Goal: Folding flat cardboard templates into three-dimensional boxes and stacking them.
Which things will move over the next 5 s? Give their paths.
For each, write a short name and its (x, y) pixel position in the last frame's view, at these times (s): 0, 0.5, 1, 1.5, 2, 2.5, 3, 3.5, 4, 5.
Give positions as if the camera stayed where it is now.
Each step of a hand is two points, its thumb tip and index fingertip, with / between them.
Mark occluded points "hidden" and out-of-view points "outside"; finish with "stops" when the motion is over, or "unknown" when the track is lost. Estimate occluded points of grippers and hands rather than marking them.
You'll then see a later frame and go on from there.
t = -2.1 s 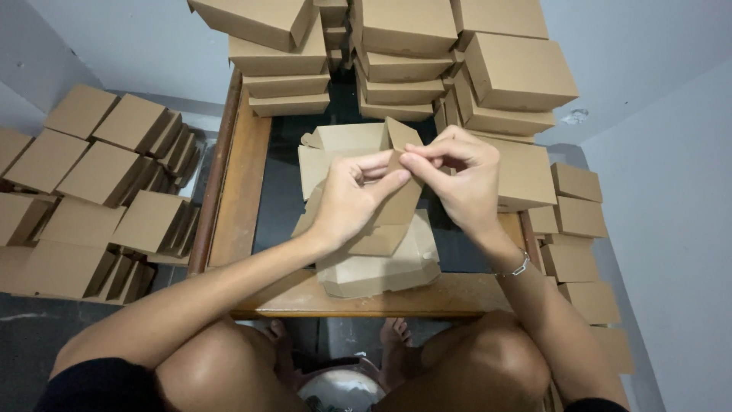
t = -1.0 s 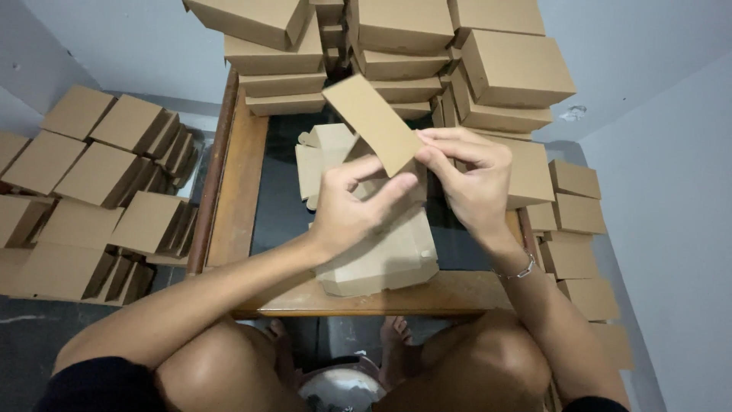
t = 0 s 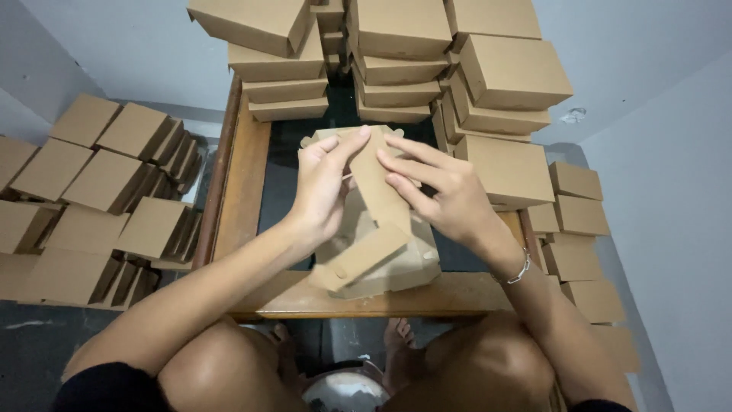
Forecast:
brown cardboard clamshell box template: (375, 200) (367, 202) (373, 177) (367, 158) (371, 151) (376, 151) (378, 157) (378, 156) (380, 107) (364, 129)
left hand: (369, 131)/(366, 149) (369, 137)/(367, 148) (347, 125)/(352, 122) (357, 130)/(348, 108) (391, 149)/(396, 154) (407, 170)/(408, 167) (403, 169)/(405, 159) (376, 136)/(394, 142) (396, 158)/(405, 151) (404, 167)/(398, 151)
right hand: (391, 170)/(376, 156) (392, 180)/(377, 155) (397, 186)/(389, 150) (403, 177)/(404, 138) (412, 169)/(416, 137) (415, 158)/(417, 143) (423, 151)/(417, 139) (397, 177)/(407, 130) (410, 169)/(421, 160) (410, 158)/(427, 152)

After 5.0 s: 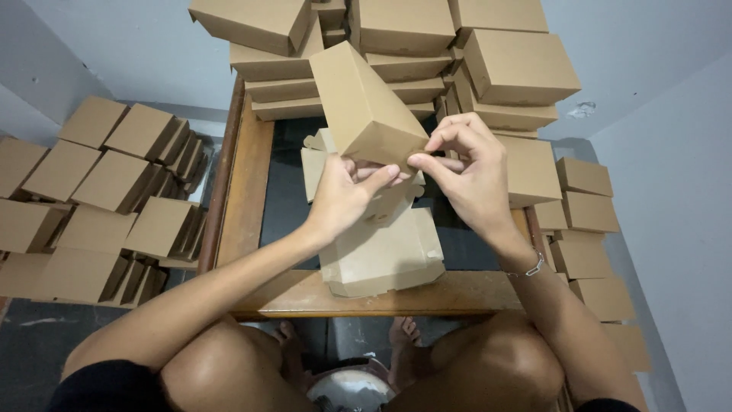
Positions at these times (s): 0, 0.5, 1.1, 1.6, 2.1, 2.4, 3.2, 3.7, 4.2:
brown cardboard clamshell box template: (366, 126) (366, 129) (353, 138) (363, 155) (356, 156) (354, 152) (358, 141) (355, 159) (349, 153)
left hand: (406, 164)/(400, 147) (406, 170)/(392, 142) (401, 157)/(407, 143) (379, 139)/(380, 131) (389, 162)/(380, 147) (375, 146)/(372, 147) (386, 191)/(390, 179) (365, 185)/(372, 189) (380, 164)/(382, 149)
right hand: (413, 155)/(430, 149) (416, 150)/(430, 143) (415, 156)/(421, 131) (408, 159)/(412, 143) (394, 170)/(402, 155) (388, 177)/(406, 156) (462, 122)/(420, 119) (399, 180)/(400, 134) (389, 187)/(385, 140)

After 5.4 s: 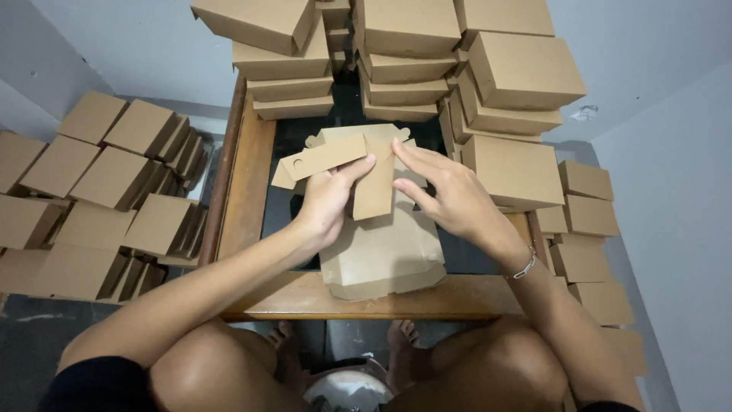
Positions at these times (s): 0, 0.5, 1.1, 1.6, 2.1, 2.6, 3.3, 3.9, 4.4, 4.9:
brown cardboard clamshell box template: (357, 169) (330, 138) (331, 153) (332, 152) (338, 151) (334, 145) (364, 150) (370, 153) (366, 154) (370, 164)
left hand: (372, 153)/(364, 146) (378, 169)/(367, 144) (369, 193)/(390, 168) (347, 194)/(360, 165) (323, 231)/(327, 204) (323, 236)/(324, 209) (394, 171)/(392, 141) (398, 165)/(391, 135) (408, 164)/(403, 163) (414, 169)/(414, 172)
right hand: (396, 184)/(391, 146) (405, 159)/(400, 133) (410, 150)/(408, 158) (403, 165)/(416, 148) (403, 164)/(415, 153) (404, 165)/(415, 154) (418, 149)/(427, 151) (422, 145)/(432, 148) (419, 147)/(430, 148) (431, 136)/(426, 122)

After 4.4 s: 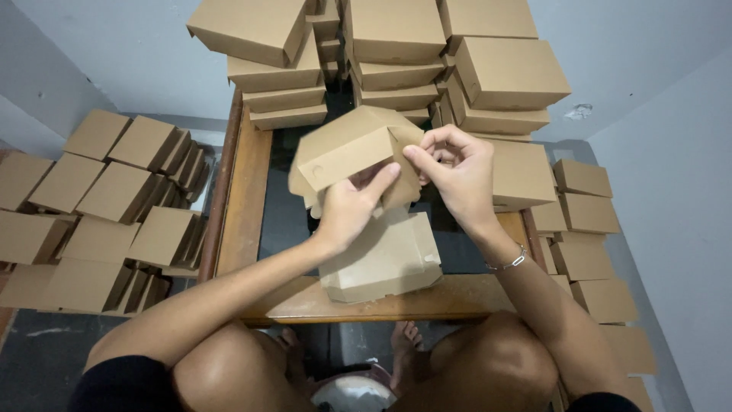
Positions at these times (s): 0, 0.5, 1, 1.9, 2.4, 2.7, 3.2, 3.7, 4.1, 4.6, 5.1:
brown cardboard clamshell box template: (357, 158) (361, 167) (354, 167) (362, 151) (355, 146) (356, 141) (344, 141) (341, 124) (336, 115) (343, 136) (326, 158)
left hand: (398, 165)/(393, 165) (404, 170)/(405, 174) (403, 154)/(394, 152) (377, 137)/(385, 131) (378, 149)/(390, 143) (385, 155)/(392, 142) (382, 153)/(380, 139) (389, 152)/(392, 159) (379, 158)/(383, 164) (393, 172)/(390, 171) (362, 208)/(356, 201)
right hand: (408, 149)/(418, 149) (418, 137)/(413, 124) (401, 153)/(404, 137) (377, 205)/(402, 111) (392, 172)/(391, 166) (384, 170)/(395, 142) (394, 158)/(393, 129) (411, 144)/(409, 174) (388, 167)/(404, 172) (415, 141)/(415, 170) (373, 197)/(382, 160)

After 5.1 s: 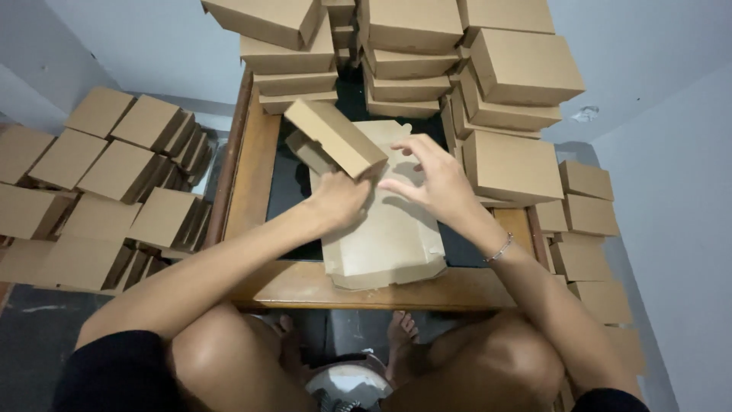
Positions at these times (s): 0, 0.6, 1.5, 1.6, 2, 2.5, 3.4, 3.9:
brown cardboard clamshell box template: (334, 143) (340, 146) (333, 145) (335, 152) stops
left hand: (368, 196)/(361, 189) (376, 194)/(367, 181) (381, 133)/(374, 127) (384, 138)/(376, 131) (383, 142)/(381, 136) (378, 142)/(378, 137) (379, 146)/(381, 137) (380, 150)/(381, 137)
right hand: (381, 183)/(391, 147) (382, 173)/(381, 143) (394, 138)/(398, 127) (393, 140)/(396, 128) (385, 147)/(388, 134) (399, 140)/(393, 135) (397, 142)/(397, 138) (390, 152)/(393, 140)

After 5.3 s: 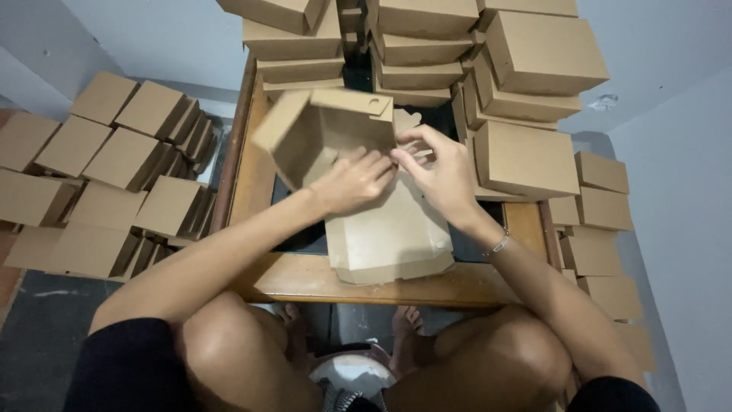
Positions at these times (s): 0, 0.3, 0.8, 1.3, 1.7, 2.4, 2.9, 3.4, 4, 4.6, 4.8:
brown cardboard clamshell box template: (326, 137) (342, 162) (348, 172) (350, 168) (349, 166) (348, 163) (346, 160) (345, 159) (334, 158) (341, 148) (339, 162)
left hand: (390, 175)/(389, 171) (384, 199)/(387, 190) (388, 230)/(389, 196) (389, 236)/(389, 199) (392, 235)/(391, 194) (394, 238)/(392, 199) (394, 238)/(393, 201) (394, 237)/(391, 198) (400, 208)/(390, 201) (405, 152)/(411, 145) (409, 153)/(413, 144)
right hand: (391, 154)/(400, 136) (410, 181)/(419, 183) (393, 201)/(401, 208) (389, 202)/(397, 197) (396, 202)/(385, 179) (396, 203)/(387, 180) (393, 205)/(396, 194) (396, 202)/(391, 184) (395, 161)/(406, 138) (409, 147)/(407, 144) (418, 136)/(414, 136)

